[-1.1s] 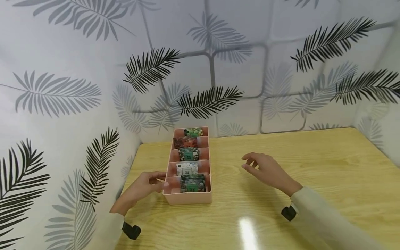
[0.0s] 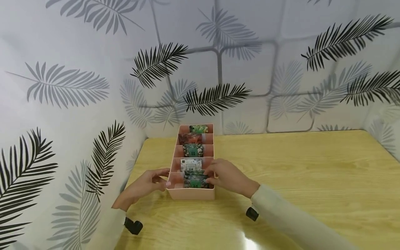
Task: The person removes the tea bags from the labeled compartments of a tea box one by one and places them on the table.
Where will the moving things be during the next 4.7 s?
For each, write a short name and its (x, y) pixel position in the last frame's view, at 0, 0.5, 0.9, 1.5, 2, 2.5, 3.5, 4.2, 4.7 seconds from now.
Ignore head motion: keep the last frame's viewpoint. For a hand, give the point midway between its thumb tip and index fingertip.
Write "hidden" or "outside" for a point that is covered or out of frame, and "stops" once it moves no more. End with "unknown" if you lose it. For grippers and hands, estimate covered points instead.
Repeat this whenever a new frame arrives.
dark tea bag with green label: (196, 183) (197, 184) (196, 183) (199, 179) (205, 164) (220, 157) (236, 150) (233, 149) (230, 149)
right hand: (206, 175) (204, 177) (204, 175) (205, 164) (214, 150) (227, 144) (241, 139) (238, 139) (234, 139)

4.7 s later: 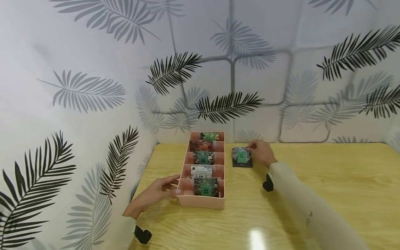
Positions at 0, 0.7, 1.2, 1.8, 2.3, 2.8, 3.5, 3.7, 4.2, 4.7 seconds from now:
dark tea bag with green label: (206, 187) (206, 187) (206, 187) (206, 187) (206, 187) (206, 187) (206, 190) (206, 191) (209, 185) (217, 172)
right hand: (245, 146) (248, 146) (248, 146) (235, 156) (220, 169) (214, 177) (214, 184) (214, 184) (218, 173) (227, 160)

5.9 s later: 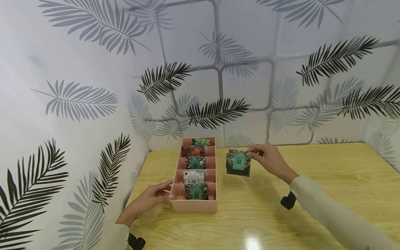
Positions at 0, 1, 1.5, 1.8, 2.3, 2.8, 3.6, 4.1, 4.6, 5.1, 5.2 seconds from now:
dark tea bag with green label: (238, 164) (261, 160) stops
right hand: (244, 152) (262, 149) (262, 148) (261, 148) (264, 148) (256, 148) (230, 158) (211, 172) (205, 182) (204, 184) (204, 186)

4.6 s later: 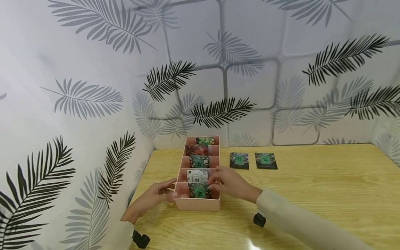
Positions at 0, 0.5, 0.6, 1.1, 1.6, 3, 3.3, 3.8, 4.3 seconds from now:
dark tea bag with green label: (199, 191) (200, 192) (200, 192) (200, 194) (204, 184) (255, 168) (270, 167) (290, 168) (294, 165)
right hand: (209, 181) (208, 183) (208, 185) (205, 186) (211, 172) (260, 157) (273, 156) (290, 157) (293, 153)

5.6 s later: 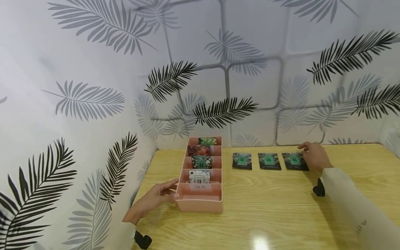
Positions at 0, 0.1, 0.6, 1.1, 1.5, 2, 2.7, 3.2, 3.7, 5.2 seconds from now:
white tea bag: (199, 177) (199, 177) (199, 177) (199, 177) (199, 177) (199, 177) (199, 177) (198, 177) (194, 179) (218, 162)
right hand: (292, 148) (291, 147) (278, 147) (258, 148) (242, 150) (221, 157) (209, 171) (207, 169) (202, 171) (225, 151)

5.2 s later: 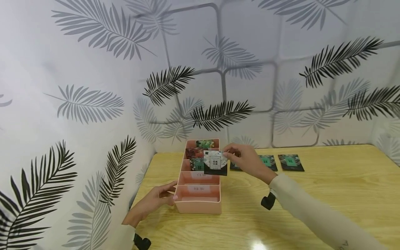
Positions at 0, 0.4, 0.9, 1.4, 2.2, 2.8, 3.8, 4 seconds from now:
white tea bag: (216, 163) (233, 163) (255, 163) (286, 164) (320, 166) (316, 161) (311, 164) (311, 164)
right hand: (222, 152) (239, 151) (260, 152) (288, 153) (318, 154) (314, 150) (301, 146) (293, 146)

